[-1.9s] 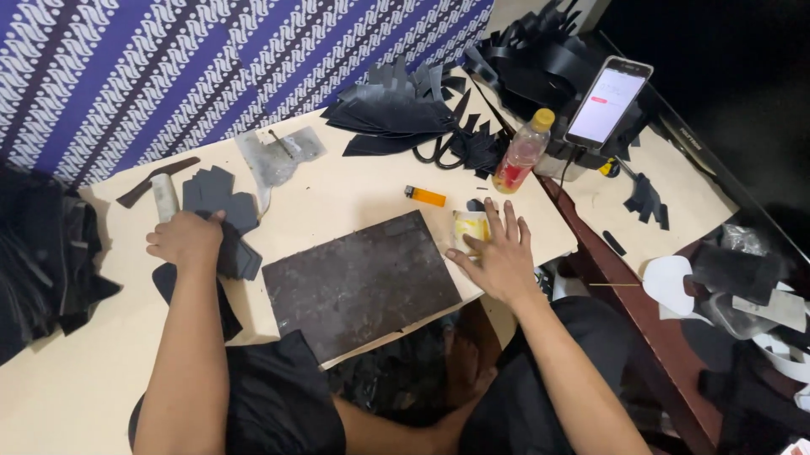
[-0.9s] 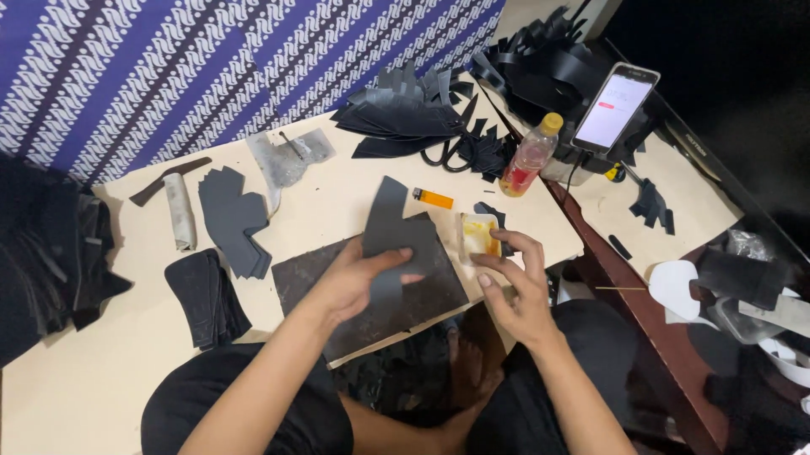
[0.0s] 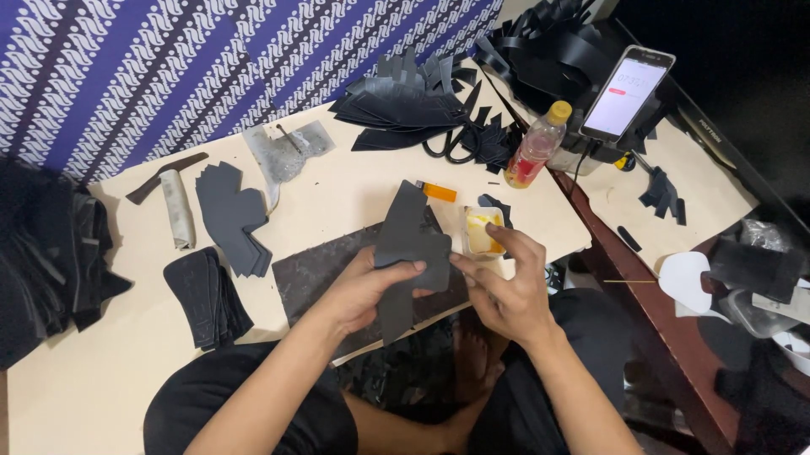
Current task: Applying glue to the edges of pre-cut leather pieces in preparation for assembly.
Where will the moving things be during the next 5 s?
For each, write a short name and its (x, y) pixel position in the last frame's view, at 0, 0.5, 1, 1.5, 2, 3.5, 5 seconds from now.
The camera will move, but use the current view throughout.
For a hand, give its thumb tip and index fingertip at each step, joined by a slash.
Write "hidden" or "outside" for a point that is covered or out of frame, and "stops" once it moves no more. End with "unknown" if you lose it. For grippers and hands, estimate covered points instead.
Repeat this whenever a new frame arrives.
dark grey leather piece with tab: (408, 250) (405, 254) (388, 236) (350, 173) stops
dark grey leather piece with tab: (232, 215) (232, 215) (232, 215) (232, 215) (232, 215) (397, 235) (399, 241)
left hand: (434, 264)/(430, 259) (432, 258)/(426, 257) (403, 237)/(396, 231) (361, 180)/(345, 175) (260, 194)/(232, 196) (420, 250)/(423, 234) (421, 249)/(425, 236)
right hand: (472, 268)/(452, 257) (468, 269)/(444, 269) (510, 258)/(504, 261) (519, 239)/(527, 217) (459, 258)/(479, 236) (465, 267)/(450, 242) (462, 267)/(439, 245)

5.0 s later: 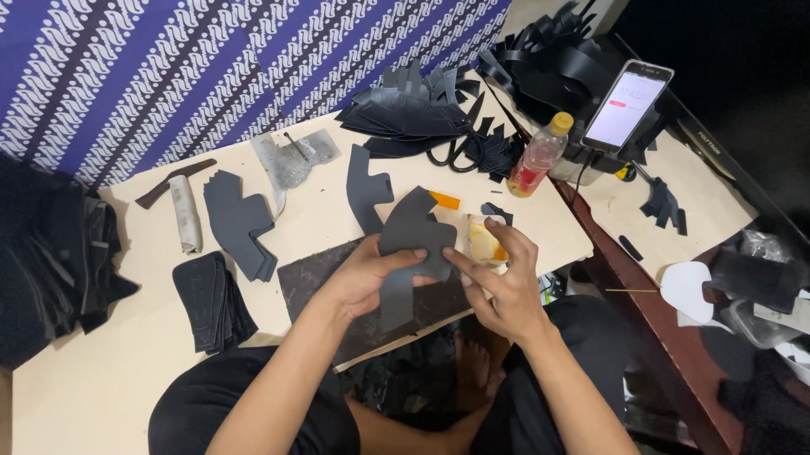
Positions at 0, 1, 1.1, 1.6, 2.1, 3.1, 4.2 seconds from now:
dark grey leather piece with tab: (410, 245) (402, 243) (379, 232) (355, 183) (359, 190) stops
left hand: (427, 254)/(431, 241) (416, 247)/(419, 233) (395, 231)/(391, 221) (349, 179)/(338, 166) (358, 195)/(348, 188) (257, 219)/(222, 227) (246, 216)/(210, 214)
right hand: (468, 272)/(445, 251) (485, 272)/(468, 256) (496, 268)/(481, 247) (503, 254)/(495, 230) (499, 252)/(497, 229) (469, 252)/(483, 249) (489, 270)/(510, 266)

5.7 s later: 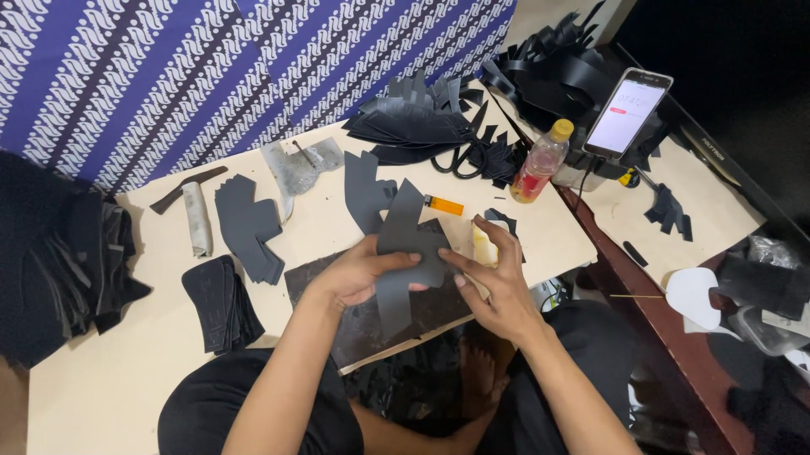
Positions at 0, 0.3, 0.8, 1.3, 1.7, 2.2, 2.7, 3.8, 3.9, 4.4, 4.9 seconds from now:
dark grey leather piece with tab: (404, 250) (402, 247) (402, 251) (382, 250) (331, 203) (359, 191) (362, 193) (358, 200) stops
dark grey leather piece with tab: (247, 225) (247, 225) (247, 225) (247, 225) (247, 225) (247, 225) (247, 225) (242, 213) (242, 211) (277, 200) (401, 249)
left hand: (419, 257)/(423, 253) (415, 254)/(420, 249) (414, 258)/(419, 253) (396, 239)/(397, 228) (342, 191)/(328, 186) (355, 191)/(346, 185) (348, 190)/(322, 184) (257, 220)/(222, 227) (256, 221)/(221, 227) (297, 189)/(277, 193) (431, 265)/(417, 248)
right hand: (460, 274)/(441, 255) (458, 277)/(436, 265) (458, 272)/(437, 263) (496, 264)/(487, 245) (518, 241)/(516, 214) (513, 241)/(510, 215) (489, 247)/(500, 224) (487, 273)/(500, 272) (488, 270)/(501, 277) (492, 266)/(512, 285) (474, 279)/(460, 256)

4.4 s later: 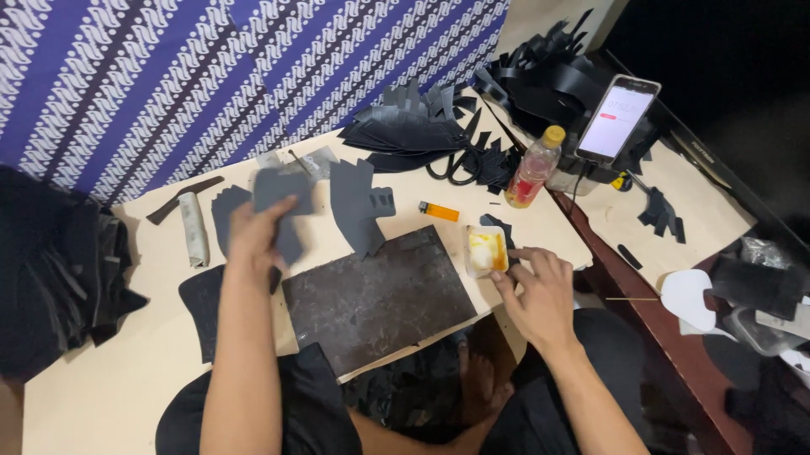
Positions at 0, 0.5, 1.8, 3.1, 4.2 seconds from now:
dark grey leather piece with tab: (278, 209) (400, 255) (408, 258) (325, 188) (359, 200)
left hand: (298, 198)/(277, 201) (430, 271)/(416, 255) (425, 267)/(426, 261) (325, 191)/(310, 181) (263, 214)/(245, 213)
right hand: (490, 272)/(510, 290) (472, 284)/(459, 262) (462, 282)/(443, 273) (494, 268)/(483, 244) (465, 265)/(485, 253)

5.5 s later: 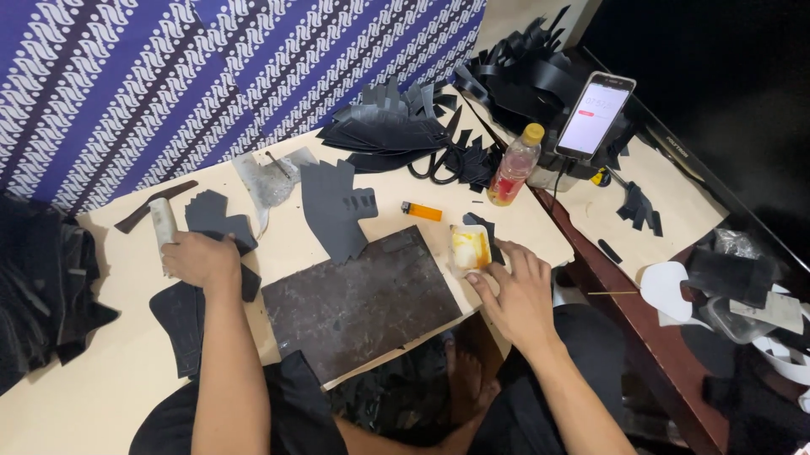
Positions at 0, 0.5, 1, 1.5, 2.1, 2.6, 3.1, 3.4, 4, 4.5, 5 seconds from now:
dark grey leather piece with tab: (219, 231) (298, 227) (392, 256) (395, 259) (391, 258) (356, 242) (304, 203) (320, 214) (327, 217) stops
dark grey leather piece with tab: hidden (217, 243) (217, 243) (217, 243) (217, 243) (217, 243) (217, 243) (217, 243) (217, 243) (210, 237) (238, 224)
left hand: (235, 232)/(201, 238) (304, 212)/(294, 216) (413, 272)/(413, 250) (420, 277)/(420, 259) (411, 272)/(414, 254) (363, 244)/(359, 231) (308, 208)/(296, 200) (322, 215)/(306, 209) (269, 218)/(248, 213) (230, 241)/(198, 246) (267, 210)/(252, 210)
right hand: (468, 276)/(485, 277) (468, 277)/(485, 278) (459, 284)/(445, 264) (456, 283)/(437, 266) (449, 285)/(434, 276) (473, 286)/(456, 272) (476, 267)/(470, 242) (472, 267)/(465, 243) (454, 265)/(471, 245) (454, 270)/(464, 260) (469, 276)/(482, 271)

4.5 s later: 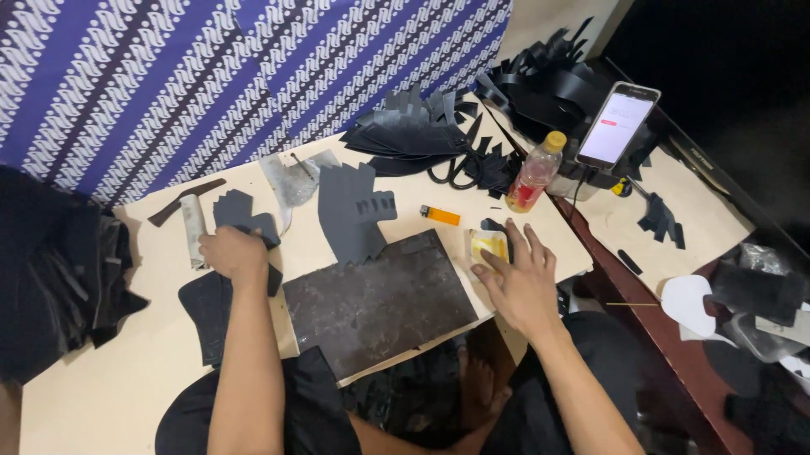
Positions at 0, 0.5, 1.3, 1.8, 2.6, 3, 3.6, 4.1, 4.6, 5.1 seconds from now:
dark grey leather piece with tab: (243, 224) (279, 207) (425, 254) (423, 254) (423, 261) (309, 217) (330, 214) stops
left hand: (254, 232)/(224, 236) (293, 202)/(277, 202) (437, 270)/(433, 260) (437, 264)/(437, 259) (438, 274)/(440, 261) (320, 212)/(303, 201) (335, 212)/(316, 199) (322, 214)/(284, 191) (253, 237)/(228, 245) (252, 236)/(215, 234)
right hand: (473, 266)/(482, 258) (488, 273)/(501, 269) (475, 283)/(459, 268) (475, 280)/(456, 266) (481, 279)/(462, 267) (509, 266)/(507, 242) (493, 265)/(489, 240) (458, 270)/(477, 252) (481, 263)/(488, 254) (487, 276)/(501, 276)

